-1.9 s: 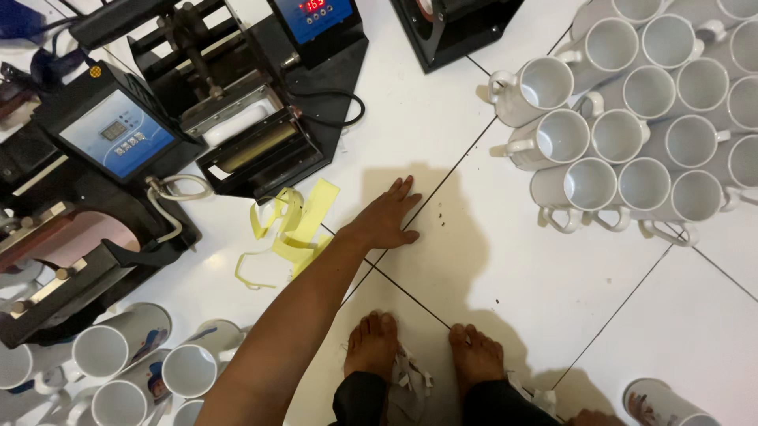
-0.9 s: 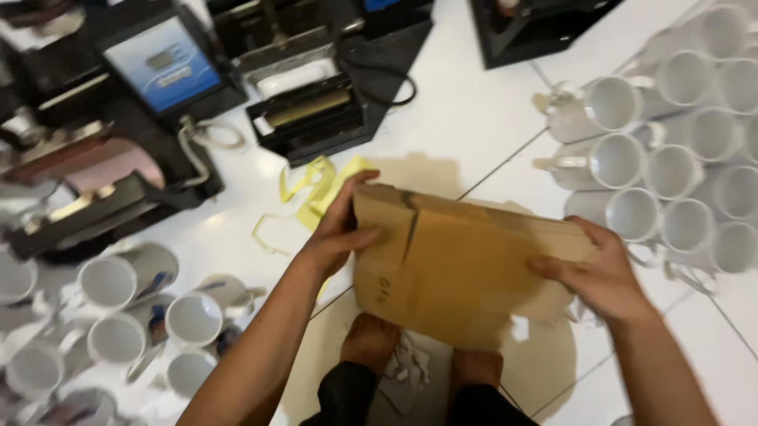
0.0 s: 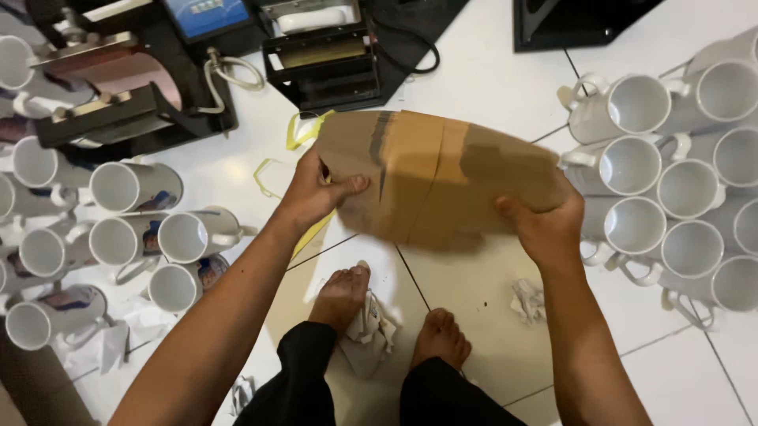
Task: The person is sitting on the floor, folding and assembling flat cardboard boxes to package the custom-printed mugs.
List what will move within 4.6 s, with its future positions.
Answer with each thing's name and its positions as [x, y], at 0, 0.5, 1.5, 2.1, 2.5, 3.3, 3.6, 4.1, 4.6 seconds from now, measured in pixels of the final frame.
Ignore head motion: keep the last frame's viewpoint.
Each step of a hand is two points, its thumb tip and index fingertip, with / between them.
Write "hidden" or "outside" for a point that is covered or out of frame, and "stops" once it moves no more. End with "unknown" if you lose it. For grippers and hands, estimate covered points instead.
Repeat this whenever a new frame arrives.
stack of flat cardboard boxes: [438, 180] [412, 244] [391, 218] [400, 231] [390, 232] [382, 249] [351, 236] [370, 223] [367, 199]
brown paper band: [424, 178] [414, 246] [392, 230] [407, 240] [395, 240] [395, 245] [379, 232] [324, 172] [306, 288]
left hand: [370, 184]/[354, 142] [381, 215]/[343, 173] [420, 200]/[413, 187] [416, 196]/[419, 193] [422, 196]/[424, 200] [406, 202]/[423, 213] [388, 209]/[392, 207] [324, 190]/[319, 195] [280, 369]/[291, 356]
right hand: [495, 195]/[520, 173] [471, 203]/[501, 209] [427, 246]/[446, 186] [407, 243]/[431, 191] [410, 262]/[425, 199] [419, 274]/[418, 216] [415, 266]/[412, 211] [438, 231]/[443, 186] [433, 186]/[450, 168]

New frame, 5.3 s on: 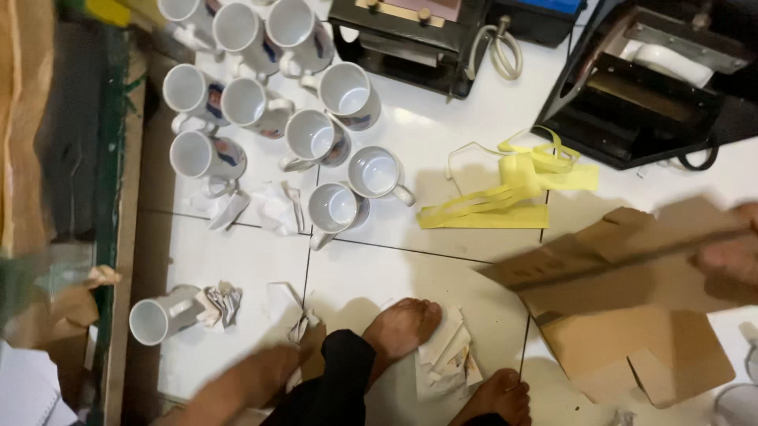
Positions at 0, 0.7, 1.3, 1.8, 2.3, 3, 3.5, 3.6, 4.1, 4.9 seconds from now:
brown paper band: [310, 349] outside outside hidden hidden hidden hidden hidden hidden hidden
cardboard mug box: [628, 263] [456, 287] [605, 325] [551, 343] [544, 350] [501, 351] [524, 281] [526, 279] [557, 251] [537, 258]
left hand: [429, 321]/[431, 315] [395, 280]/[386, 241] [513, 402]/[587, 186] [485, 373]/[574, 213] [462, 346]/[546, 237] [474, 309]/[507, 273] [490, 270]/[494, 203] [498, 266]/[494, 204] [509, 242]/[498, 207] [514, 305]/[499, 280]
right hand: [703, 233]/[672, 229] [545, 292]/[522, 267] outside/[605, 250] [571, 310]/[549, 239] [527, 302]/[520, 265] [507, 300]/[502, 273] [547, 296]/[584, 232] [549, 288]/[588, 231] [577, 278]/[592, 243] [532, 298]/[587, 229]

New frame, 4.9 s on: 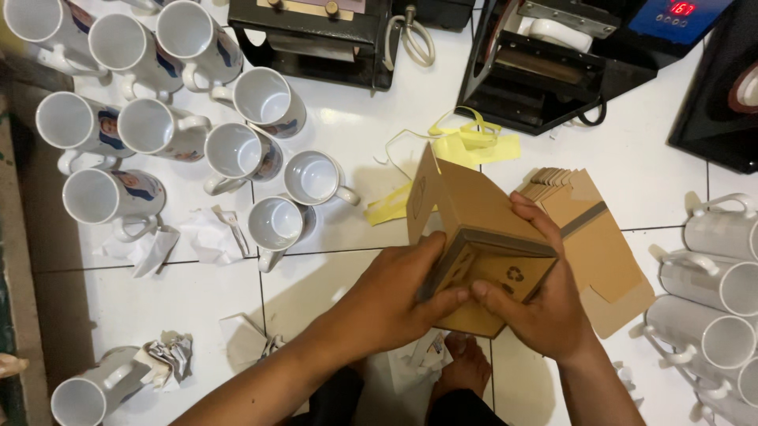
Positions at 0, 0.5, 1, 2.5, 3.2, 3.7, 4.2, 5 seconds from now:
cardboard mug box: [480, 243] [474, 258] [479, 260] [505, 285] [511, 269] [419, 271] [307, 334] [358, 280]
white printed mug: [313, 178] [313, 178] [313, 178] [313, 178] [313, 178] [313, 178] [313, 178] [386, 156]
left hand: [468, 293]/[450, 271] [457, 279]/[470, 246] [459, 305]/[473, 245] [495, 340]/[508, 319] [460, 356]/[477, 301] [347, 318]/[372, 239] [274, 335]/[289, 310] [323, 272]/[334, 258]
right hand: [483, 281]/[517, 205] [509, 270]/[524, 206] [524, 262]/[528, 203] [541, 330]/[551, 233] [567, 319]/[570, 273] [425, 342]/[416, 332] [375, 223]/[380, 229] [419, 178]/[427, 173]

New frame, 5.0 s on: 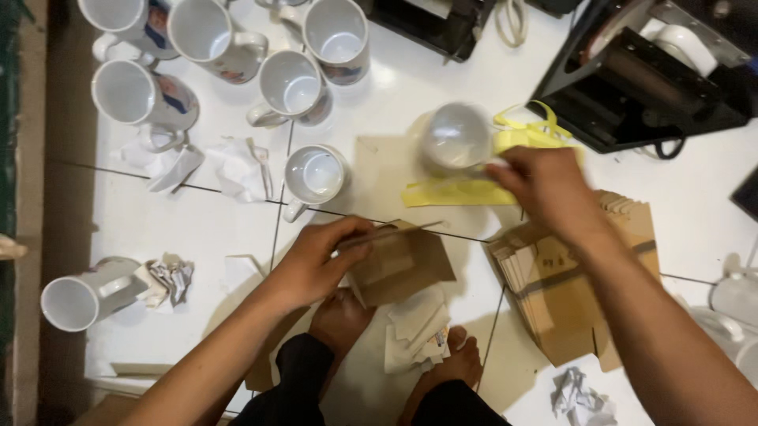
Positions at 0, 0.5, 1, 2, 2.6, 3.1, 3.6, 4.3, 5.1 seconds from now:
cardboard mug box: [397, 263] [408, 201] [447, 208] [439, 223] [442, 223] [443, 228] [439, 219] stops
white printed mug: [456, 140] [495, 229] [437, 218] [431, 221] [434, 245] hidden hidden hidden hidden
left hand: [362, 245]/[376, 233] [401, 177]/[422, 175] [395, 172]/[414, 179] [391, 194]/[397, 162] [421, 214]/[419, 182] [416, 276]/[442, 220] [434, 252]/[449, 213] [441, 249]/[458, 229] [427, 251]/[433, 230]
right hand: [486, 173]/[493, 169] [568, 297]/[578, 274] [462, 254]/[473, 245] [463, 280]/[468, 261] [455, 236]/[480, 215] [481, 258]/[483, 201] [460, 252]/[458, 217] [463, 250]/[460, 224] [458, 259]/[464, 226]

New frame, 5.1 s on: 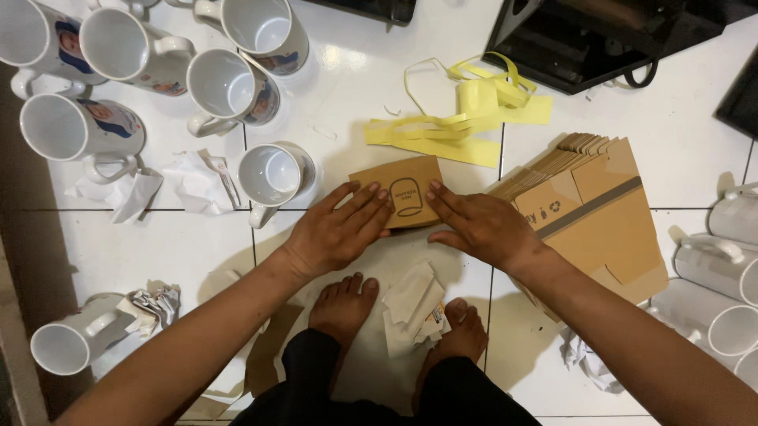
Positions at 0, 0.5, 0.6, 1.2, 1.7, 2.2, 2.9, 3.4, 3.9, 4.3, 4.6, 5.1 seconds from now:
cardboard mug box: [399, 194] [397, 195] [398, 195] [403, 200] [392, 204] [387, 223] [385, 220] [382, 233] [397, 236] [395, 237] [391, 241] [213, 273]
left hand: [392, 229]/[393, 206] [391, 232]/[396, 206] [390, 235]/[398, 208] [404, 252]/[417, 207] [411, 260]/[384, 172] [373, 204]/[360, 191] [388, 182]/[393, 173] [365, 207]/[358, 207] [391, 231]/[398, 202] [390, 281]/[412, 203] [375, 266]/[388, 215] [229, 319]/[170, 265]
right hand: [428, 230]/[426, 196] [432, 227]/[427, 194] [436, 224]/[428, 190] [428, 230]/[444, 185] [425, 220]/[426, 203] [421, 220]/[421, 214] [418, 216]/[424, 208] [412, 214]/[414, 204] [413, 208]/[414, 201] [436, 210]/[435, 197] [448, 219]/[438, 217] [410, 250]/[411, 252]

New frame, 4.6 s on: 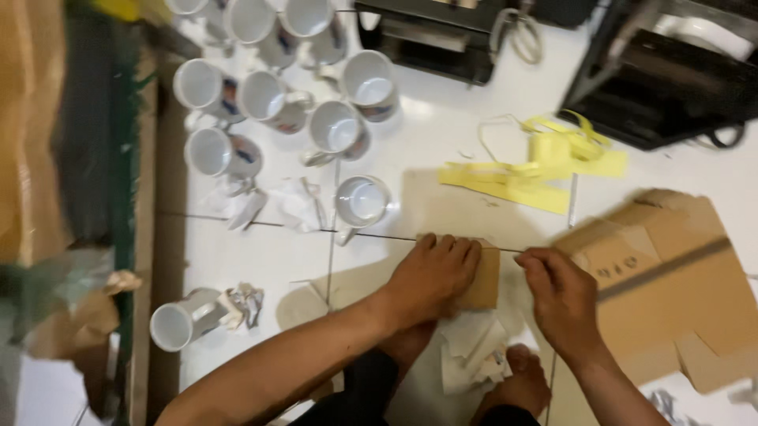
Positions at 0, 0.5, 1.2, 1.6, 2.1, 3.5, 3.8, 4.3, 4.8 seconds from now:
cardboard mug box: [468, 276] [312, 280] [255, 254] [248, 266] stops
crumpled printed paper: [242, 305] [242, 305] [242, 305] [242, 305] [242, 305] [242, 305] [242, 305] [274, 337] [255, 198]
crumpled white paper: [237, 206] [237, 206] [237, 206] [237, 206] [237, 206] [237, 206] [237, 206] [237, 206] [261, 217]
left hand: [451, 297]/[470, 250] [325, 319]/[284, 267] [273, 274]/[219, 250] [358, 335]/[351, 305] [364, 332]/[371, 316] [420, 316]/[411, 303] [414, 317]/[407, 319] [395, 304]/[395, 340] [417, 333]/[419, 315]
right hand: [530, 260]/[519, 257] [491, 284]/[490, 287] [315, 313]/[319, 306] [387, 333]/[379, 321] [345, 339]/[359, 332] [422, 303]/[395, 267] [409, 297]/[394, 264] [405, 299]/[394, 275] [427, 284]/[428, 267]

